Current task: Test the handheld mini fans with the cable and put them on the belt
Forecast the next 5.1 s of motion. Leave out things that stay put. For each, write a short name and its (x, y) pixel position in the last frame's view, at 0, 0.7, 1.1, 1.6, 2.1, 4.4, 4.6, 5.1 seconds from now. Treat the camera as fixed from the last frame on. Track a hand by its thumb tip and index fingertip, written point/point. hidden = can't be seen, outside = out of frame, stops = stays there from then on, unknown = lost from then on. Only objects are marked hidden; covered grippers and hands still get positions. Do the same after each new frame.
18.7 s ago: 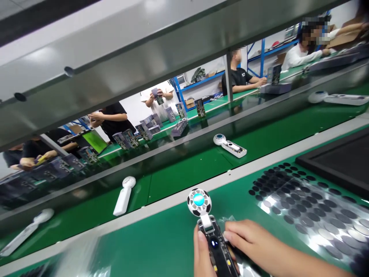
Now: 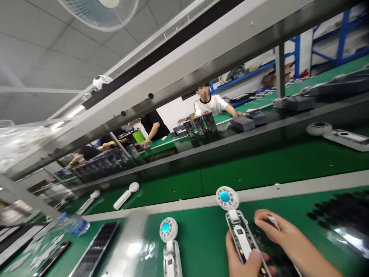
white handheld mini fan: (238, 228) (243, 230) (243, 230) (246, 232) (245, 231) hidden hidden (205, 250)
white charging cable: (274, 222) (260, 237) (255, 237) (256, 240) (257, 239) (278, 217) (275, 220) (269, 225)
left hand: (257, 244)/(234, 231) (265, 254)/(235, 232) stops
right hand: (255, 218)/(255, 222) (256, 234)/(247, 241) (254, 233)/(246, 240) (259, 237)/(248, 243) (257, 234)/(249, 241) (257, 212)/(249, 217) unknown

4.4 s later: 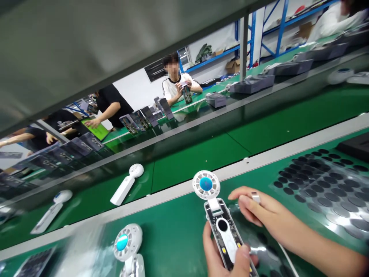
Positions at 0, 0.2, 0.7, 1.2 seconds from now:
white handheld mini fan: (126, 185) (126, 185) (126, 185) (147, 173)
white charging cable: (255, 199) (252, 202) (245, 210) (239, 217)

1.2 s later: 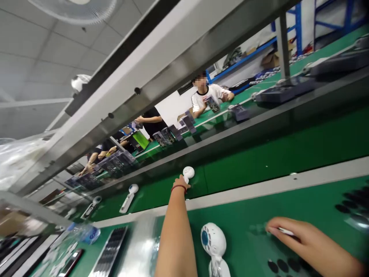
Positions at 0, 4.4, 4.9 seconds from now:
white handheld mini fan: (186, 178) (161, 274) (161, 274)
white handheld mini fan: (129, 199) (166, 188) (179, 186)
left hand: (189, 179)/(185, 176) (165, 189)/(163, 190) (173, 187)/(179, 191)

